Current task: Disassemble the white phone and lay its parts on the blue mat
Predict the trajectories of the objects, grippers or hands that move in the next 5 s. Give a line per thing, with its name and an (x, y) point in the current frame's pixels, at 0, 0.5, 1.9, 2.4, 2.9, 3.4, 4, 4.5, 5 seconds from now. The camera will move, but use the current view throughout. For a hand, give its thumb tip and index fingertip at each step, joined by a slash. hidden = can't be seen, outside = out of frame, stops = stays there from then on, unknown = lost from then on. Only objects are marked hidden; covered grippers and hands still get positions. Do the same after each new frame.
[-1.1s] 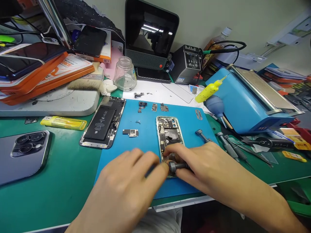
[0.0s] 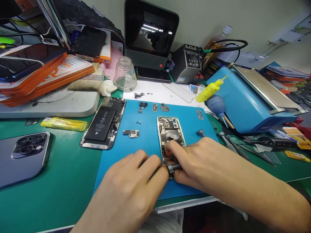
white opened phone chassis: (172, 144) (174, 147) (174, 147) (174, 147) (174, 147) (174, 147) (174, 147) (174, 147) (189, 150)
dark gray precision screwdriver: (175, 168) (204, 176) (240, 145) (223, 144) (222, 145) (221, 144) (222, 144) (224, 145) (219, 143)
left hand: (159, 173)/(162, 177) (157, 174)/(165, 171) (158, 169)/(166, 169) (140, 133)/(137, 133) (148, 116)/(148, 117) (144, 113)/(147, 115) (150, 113)/(148, 115) (174, 169)/(168, 149) (170, 169)/(187, 159)
right hand: (180, 161)/(174, 157) (201, 167)/(180, 155) (230, 138)/(223, 123) (224, 142)/(218, 130) (224, 145)/(216, 132) (222, 144)/(214, 130) (222, 144)/(215, 132) (222, 143)/(219, 130) (187, 185)/(217, 153)

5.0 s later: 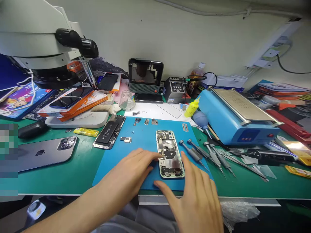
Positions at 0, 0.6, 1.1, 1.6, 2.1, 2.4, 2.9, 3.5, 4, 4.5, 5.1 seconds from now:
white opened phone chassis: (169, 154) (167, 175) (166, 173) (168, 175) (169, 174) (168, 175) (167, 174) (168, 176) (167, 174) stops
square silver SIM reader module: (163, 163) hidden hidden hidden hidden hidden hidden hidden (172, 185) (172, 185) (175, 168)
left hand: (150, 165)/(161, 157) (161, 195)/(175, 173) (163, 183)/(168, 178) (162, 182)/(165, 181) (166, 180)/(164, 181) (161, 180)/(163, 181) (159, 178)/(166, 178) (161, 179)/(166, 184) (162, 182)/(165, 180) (163, 183)/(165, 181) (163, 186)/(164, 179)
right hand: (160, 176)/(182, 152) (184, 193)/(174, 165) (182, 188)/(180, 182) (184, 196)/(175, 182) unknown

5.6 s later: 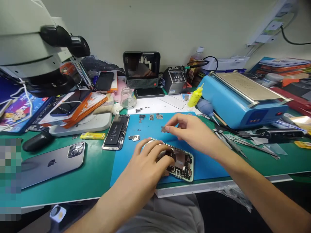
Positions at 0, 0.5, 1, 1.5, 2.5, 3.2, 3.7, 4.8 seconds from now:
white opened phone chassis: (171, 161) (167, 159) (168, 159) (168, 167) (162, 166) (166, 167) (168, 169) (172, 165)
light gray precision screwdriver: (201, 142) (201, 142) (201, 142) (201, 142) (201, 142) (201, 142) (201, 142) (198, 136)
square silver SIM reader module: (164, 129) (154, 126) stops
small SIM card tray: hidden hidden hidden hidden (153, 183) (136, 157) (133, 121) (135, 123)
left hand: (163, 166)/(172, 165) (161, 173)/(168, 177) (149, 161)/(146, 170) (145, 156)/(144, 166) (146, 187)/(151, 176) (127, 156)/(130, 151) (132, 124)/(132, 120) (186, 194)/(181, 156)
right hand: (165, 127)/(166, 130) (158, 120)/(155, 121) (182, 150)/(177, 148) (184, 160)/(177, 156) (169, 187)/(157, 184) (178, 178)/(167, 174) (180, 179)/(170, 179) (197, 133)/(195, 134)

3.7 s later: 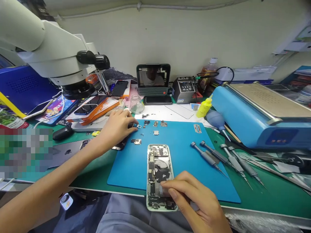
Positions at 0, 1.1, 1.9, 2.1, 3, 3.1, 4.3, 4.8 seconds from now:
white opened phone chassis: (161, 177) (168, 175) (158, 165) (164, 164) (169, 165) (169, 164) (168, 164) (167, 163)
light gray precision screwdriver: (207, 157) (202, 150) (209, 144) (211, 145) (212, 152) (206, 148) (203, 159) (200, 159)
left hand: (136, 128)/(137, 125) (180, 211)/(177, 166) (135, 176)/(152, 156) (143, 175)/(162, 158) (163, 177)/(182, 168) (164, 177)/(180, 169) (167, 176)/(179, 167) (165, 175)/(180, 165)
right hand: (171, 190)/(160, 186) (199, 146)/(199, 147) (205, 143)/(212, 129) (204, 143)/(213, 128) (202, 151)/(212, 132) (198, 150)/(210, 135) (194, 158)/(201, 144) (190, 158)/(197, 144)

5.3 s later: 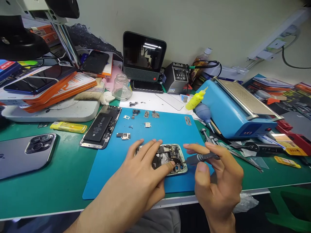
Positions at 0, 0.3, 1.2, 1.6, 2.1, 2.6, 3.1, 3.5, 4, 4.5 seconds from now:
white opened phone chassis: (163, 160) (163, 160) (165, 161) (171, 160) (165, 166) (165, 166) (165, 163) stops
dark gray precision screwdriver: hidden hidden hidden hidden hidden hidden hidden (208, 137) (205, 152) (195, 154)
light gray precision screwdriver: (198, 158) (199, 156) (213, 156) (217, 163) (230, 156) (225, 151) (203, 153) (195, 141) stops
left hand: (161, 175)/(175, 163) (159, 174)/(174, 162) (171, 175)/(177, 162) (176, 168)/(173, 172) (169, 118)/(167, 114) (165, 111)/(165, 115) (161, 173)/(170, 155) (160, 170)/(169, 165) (161, 173)/(173, 166) (161, 170)/(172, 165)
right hand: (191, 158)/(203, 145) (193, 158)/(201, 140) (210, 154)/(227, 134) (211, 163)/(231, 144) (233, 150)/(236, 136) (224, 146)/(228, 131) (211, 144)/(203, 133) (209, 137)/(208, 142) (203, 150)/(219, 132) (189, 155)/(201, 138)

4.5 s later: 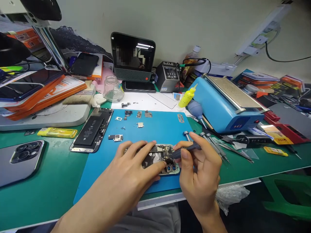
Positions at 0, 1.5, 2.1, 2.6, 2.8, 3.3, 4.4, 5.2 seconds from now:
dark gray precision screwdriver: (185, 150) (180, 152) (182, 151) (189, 153) (185, 161) (189, 150) (187, 151) (193, 161)
left hand: (154, 169)/(165, 163) (154, 170)/(163, 161) (156, 170)/(163, 160) (160, 173)/(163, 161) (162, 176)/(162, 161) (159, 172)/(164, 161) (160, 172)/(163, 160) (159, 169)/(163, 160)
right hand: (180, 151)/(189, 134) (177, 155)/(182, 135) (181, 152)/(187, 131) (186, 152)/(202, 132) (185, 160)/(200, 139) (183, 148)/(194, 132) (186, 152)/(192, 132) (196, 156)/(212, 141)

